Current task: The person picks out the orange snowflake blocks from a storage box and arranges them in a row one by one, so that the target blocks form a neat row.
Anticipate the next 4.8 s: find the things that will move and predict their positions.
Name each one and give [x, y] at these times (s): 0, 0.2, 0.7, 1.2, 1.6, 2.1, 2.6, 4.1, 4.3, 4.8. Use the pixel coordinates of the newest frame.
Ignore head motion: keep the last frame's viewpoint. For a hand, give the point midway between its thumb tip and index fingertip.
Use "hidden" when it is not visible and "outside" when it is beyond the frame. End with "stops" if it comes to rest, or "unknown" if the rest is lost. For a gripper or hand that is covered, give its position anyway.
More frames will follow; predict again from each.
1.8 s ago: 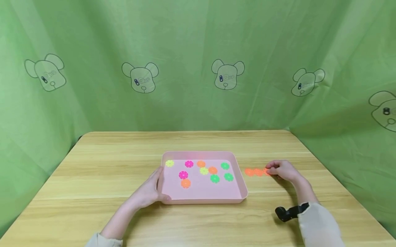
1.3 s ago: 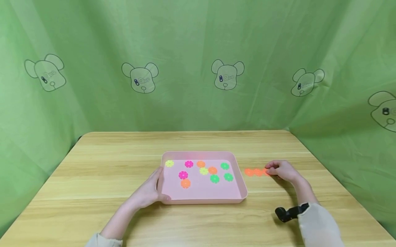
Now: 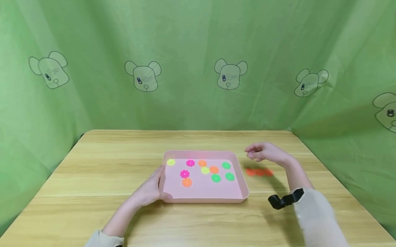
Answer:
orange snowflake block: [187, 183] [187, 183] [187, 183] [187, 183] [187, 183] [187, 182] [187, 182] [192, 175] [194, 173] [205, 169]
right hand: [256, 153] [246, 151] [221, 152] [200, 162] [194, 172] [196, 179] [198, 180] [201, 172] [203, 170] [215, 166]

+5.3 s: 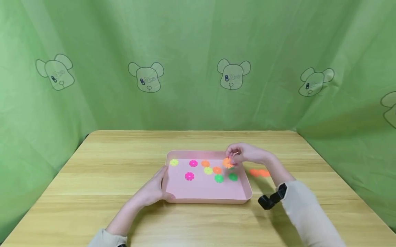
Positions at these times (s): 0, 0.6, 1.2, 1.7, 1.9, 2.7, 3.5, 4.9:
orange snowflake block: [228, 163] [255, 164] [279, 166] [285, 168] [284, 171] [282, 173] stops
right hand: [238, 160] [264, 162] [288, 165] [292, 166] [292, 168] [291, 170] [287, 164] [234, 153]

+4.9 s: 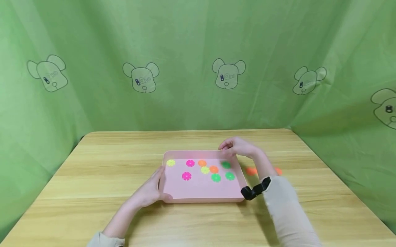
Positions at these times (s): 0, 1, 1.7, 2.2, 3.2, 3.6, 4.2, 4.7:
orange snowflake block: [214, 169] [214, 169] [214, 169] [214, 167] [217, 158] [225, 155] [245, 153] [263, 156]
right hand: [231, 151] [223, 166] [224, 168] [224, 165] [227, 156] [235, 153] [255, 152] [272, 154]

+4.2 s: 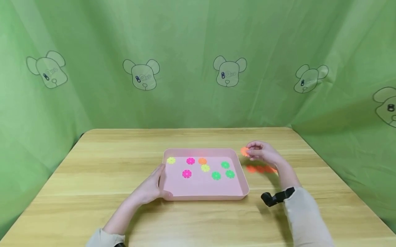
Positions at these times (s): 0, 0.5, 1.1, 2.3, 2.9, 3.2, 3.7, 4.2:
orange snowflake block: [246, 152] [264, 154] [279, 159] [288, 168] stops
right hand: [255, 150] [273, 152] [288, 156] [297, 167] [297, 167] [297, 167] [295, 163] [284, 154]

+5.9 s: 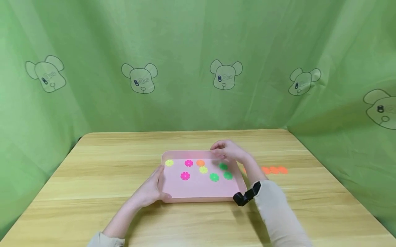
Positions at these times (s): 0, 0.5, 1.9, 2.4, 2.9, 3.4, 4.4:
orange snowflake block: [200, 163] [200, 163] [198, 166] [198, 165] [200, 162] [212, 155] [265, 153]
right hand: [221, 150] [217, 154] [207, 165] [208, 164] [209, 160] [221, 152] [273, 152]

